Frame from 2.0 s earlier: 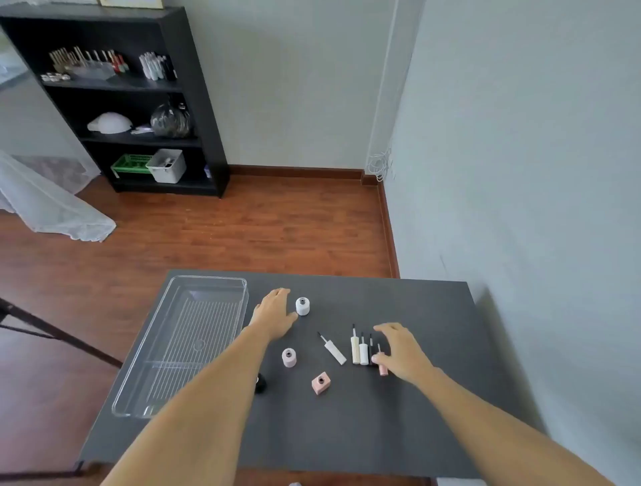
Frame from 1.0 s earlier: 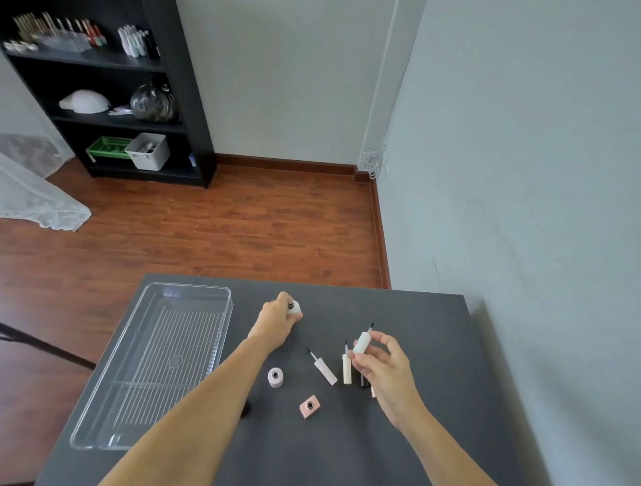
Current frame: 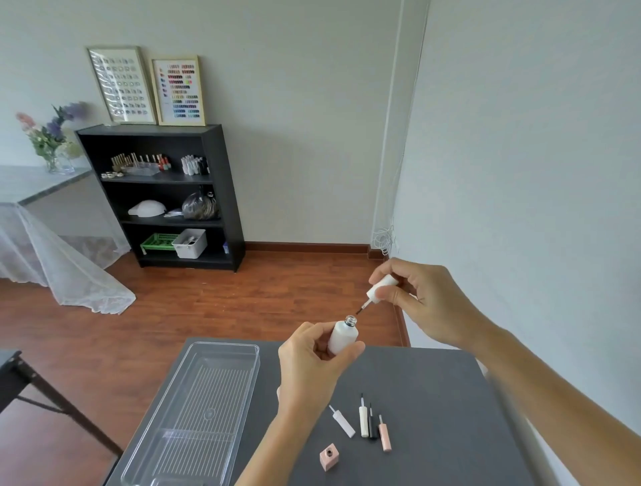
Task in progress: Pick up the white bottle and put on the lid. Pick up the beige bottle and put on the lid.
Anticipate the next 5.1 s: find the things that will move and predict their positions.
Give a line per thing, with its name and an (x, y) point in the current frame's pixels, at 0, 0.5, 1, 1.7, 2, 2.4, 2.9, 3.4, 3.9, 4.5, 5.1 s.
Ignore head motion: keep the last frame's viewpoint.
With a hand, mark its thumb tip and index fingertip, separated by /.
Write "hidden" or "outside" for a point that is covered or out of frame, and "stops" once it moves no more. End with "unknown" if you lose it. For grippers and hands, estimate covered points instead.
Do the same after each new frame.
white nail polish bottle: (343, 337) (355, 327) (377, 275) (377, 250) (377, 250) (382, 250) (385, 246) (383, 246) (385, 247) (365, 300) (375, 372)
white brush lid: (382, 289) (368, 297) (380, 243) (387, 218) (384, 219) (392, 217) (396, 214) (393, 216) (392, 218) (371, 279) (379, 361)
left hand: (363, 343)/(351, 330) (378, 332)/(365, 319) (397, 275)/(388, 276) (400, 250)/(388, 246) (401, 249)/(386, 247) (406, 251)/(391, 247) (407, 247)/(394, 245) (404, 246)/(393, 256) (402, 247)/(393, 262) (360, 309)/(347, 286) (283, 395)/(279, 372)
right hand: (374, 290)/(371, 287) (359, 304)/(358, 298) (377, 235)/(360, 232) (376, 213)/(379, 202) (383, 208)/(368, 189) (376, 214)/(387, 208) (373, 214)/(397, 209) (386, 212)/(382, 196) (385, 214)/(380, 200) (365, 279)/(365, 273) (379, 366)/(377, 362)

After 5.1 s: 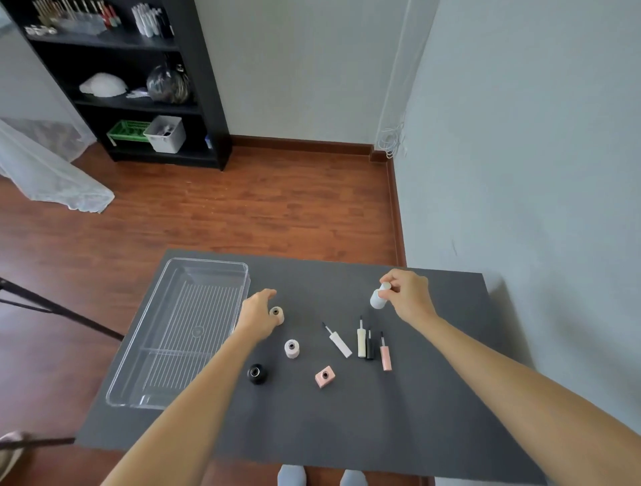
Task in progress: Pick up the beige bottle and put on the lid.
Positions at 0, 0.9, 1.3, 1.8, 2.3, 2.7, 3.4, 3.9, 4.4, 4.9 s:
beige nail polish bottle: (276, 316) (272, 306) (278, 307) (311, 257) (391, 151) (420, 125) (428, 121) (443, 126) (445, 132) (442, 135)
beige brush lid: (362, 343) (362, 343) (352, 335) (377, 263) (516, 39) outside (455, 41) (471, 49) (477, 60) (471, 67)
left hand: (276, 317)/(272, 293) (281, 312)/(276, 303) (288, 314)/(284, 302) (328, 266)/(318, 255) (416, 155)/(405, 150) (449, 134)/(432, 129) (462, 125)/(437, 123) (478, 130)/(454, 127) (480, 135)/(456, 135) (477, 136)/(450, 138)
right hand: (385, 293)/(382, 287) (362, 333)/(375, 338) (353, 329)/(363, 338) (371, 253)/(372, 266) (489, 42)/(483, 43) outside (428, 43)/(445, 36) (429, 59)/(489, 14) (431, 52)/(477, 53) (459, 67)/(457, 36)

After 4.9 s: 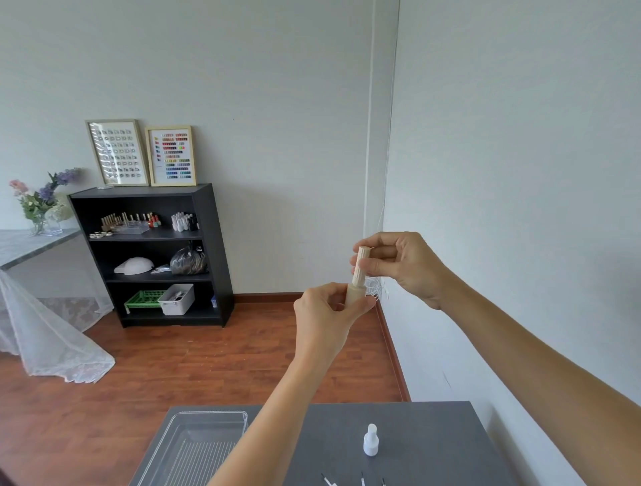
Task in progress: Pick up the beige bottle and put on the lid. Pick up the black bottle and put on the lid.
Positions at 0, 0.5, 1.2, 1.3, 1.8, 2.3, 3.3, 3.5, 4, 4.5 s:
beige nail polish bottle: (355, 296) (354, 296) (357, 297) (358, 298) (356, 302) (330, 363) (335, 451) stops
beige brush lid: (361, 266) (360, 265) (361, 268) (363, 269) (358, 275) (334, 340) (335, 433) stops
black nail polish bottle: outside outside outside outside outside outside outside outside outside (297, 429)
black brush lid: outside outside outside outside outside outside outside outside outside (374, 423)
left hand: (375, 293)/(363, 296) (376, 293)/(365, 293) (377, 296)/(367, 295) (378, 297)/(368, 296) (371, 304)/(367, 306) (344, 367)/(335, 353) outside outside outside (311, 439)/(306, 429)
right hand: (357, 265)/(353, 253) (360, 264)/(347, 246) (361, 264)/(354, 251) (358, 266)/(356, 254) (351, 270)/(350, 263) (329, 337)/(330, 335) (337, 439)/(334, 432) (341, 447)/(343, 429) outside (372, 417)/(381, 428)

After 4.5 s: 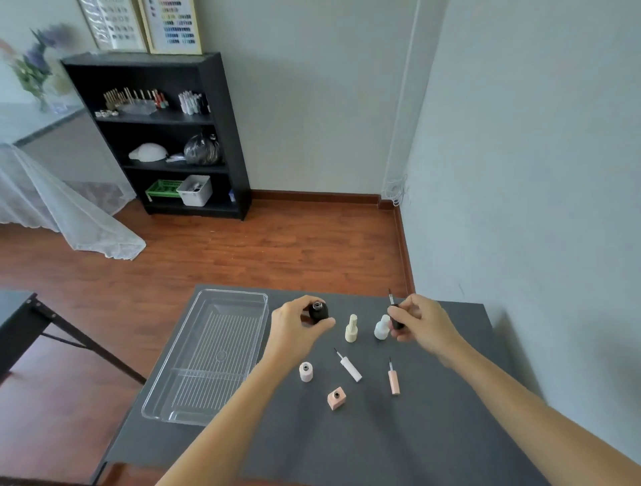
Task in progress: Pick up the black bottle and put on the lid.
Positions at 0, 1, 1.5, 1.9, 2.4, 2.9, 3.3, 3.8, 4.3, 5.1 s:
black nail polish bottle: (317, 313) (410, 174) (414, 174) (413, 185) (412, 187) (417, 188) (421, 185) (415, 183) (414, 190) (377, 270)
black brush lid: (396, 315) (431, 112) (423, 143) (421, 158) (421, 158) (425, 159) (430, 155) (425, 153) (423, 160) (385, 251)
left hand: (331, 322)/(327, 314) (420, 188)/(412, 178) (427, 183)/(418, 175) (428, 194)/(417, 185) (431, 193)/(420, 185) (436, 192)/(425, 185) (438, 191)/(429, 184) (435, 187)/(423, 180) (433, 193)/(423, 195) (388, 283)/(379, 256)
right hand: (392, 309)/(399, 319) (425, 122)/(417, 99) (397, 151)/(420, 151) (422, 153)/(413, 148) (425, 162)/(407, 147) (427, 161)/(409, 140) (413, 143)/(425, 147) (415, 154)/(428, 144) (413, 158)/(411, 152) (381, 264)/(380, 255)

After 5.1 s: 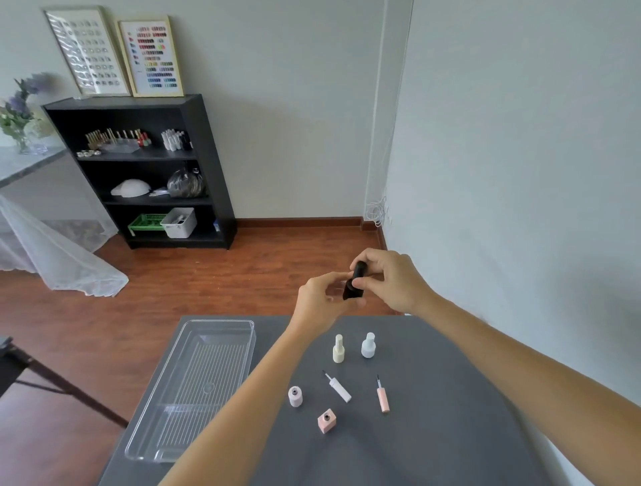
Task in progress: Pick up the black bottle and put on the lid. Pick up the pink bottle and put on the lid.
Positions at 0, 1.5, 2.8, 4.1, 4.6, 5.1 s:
black nail polish bottle: (353, 290) (359, 373) stops
black brush lid: (359, 272) (362, 361) stops
pale pink round bottle: (295, 397) (293, 391) (338, 223) (362, 191) (361, 195) (363, 200)
pale pink brush lid: (340, 390) (333, 384) (379, 158) (371, 157) (366, 160) (370, 166)
left hand: (365, 302)/(355, 276) (300, 403)/(299, 396) (357, 232)/(348, 230) (382, 198)/(370, 197) (381, 198)/(368, 196) (384, 203)/(371, 203)
right hand: (356, 283)/(354, 275) (337, 384)/(341, 382) (377, 163)/(376, 154) (360, 165)/(353, 150) (362, 164)/(348, 145) (357, 165)/(351, 152)

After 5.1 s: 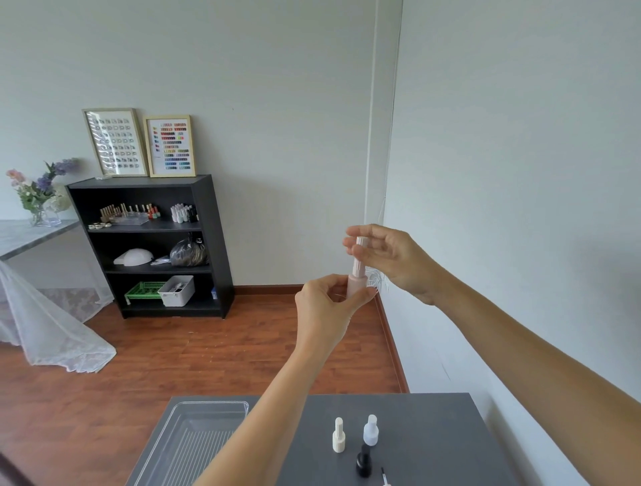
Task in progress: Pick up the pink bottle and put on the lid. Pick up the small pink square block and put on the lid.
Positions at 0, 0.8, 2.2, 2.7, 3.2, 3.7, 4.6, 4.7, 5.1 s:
pale pink round bottle: (356, 286) (355, 291) (335, 433) (337, 467) stops
pale pink brush lid: (361, 257) (361, 262) (340, 410) (339, 451) stops
pink square bottle: outside outside outside outside outside outside (344, 315) (344, 302) (343, 289)
salmon pink brush lid: outside outside outside outside outside outside (381, 277) (379, 258) (357, 228)
left hand: (375, 285)/(364, 284) (371, 288)/(362, 290) (317, 477)/(327, 445) outside outside outside (356, 320)/(348, 314) (355, 304)/(348, 305) (358, 289)/(350, 290)
right hand: (350, 253)/(345, 240) (353, 259)/(354, 249) (341, 417)/(341, 414) (355, 459)/(349, 466) (371, 454)/(362, 440) outside (378, 274)/(379, 282) (380, 250)/(376, 261) (354, 227)/(353, 219)

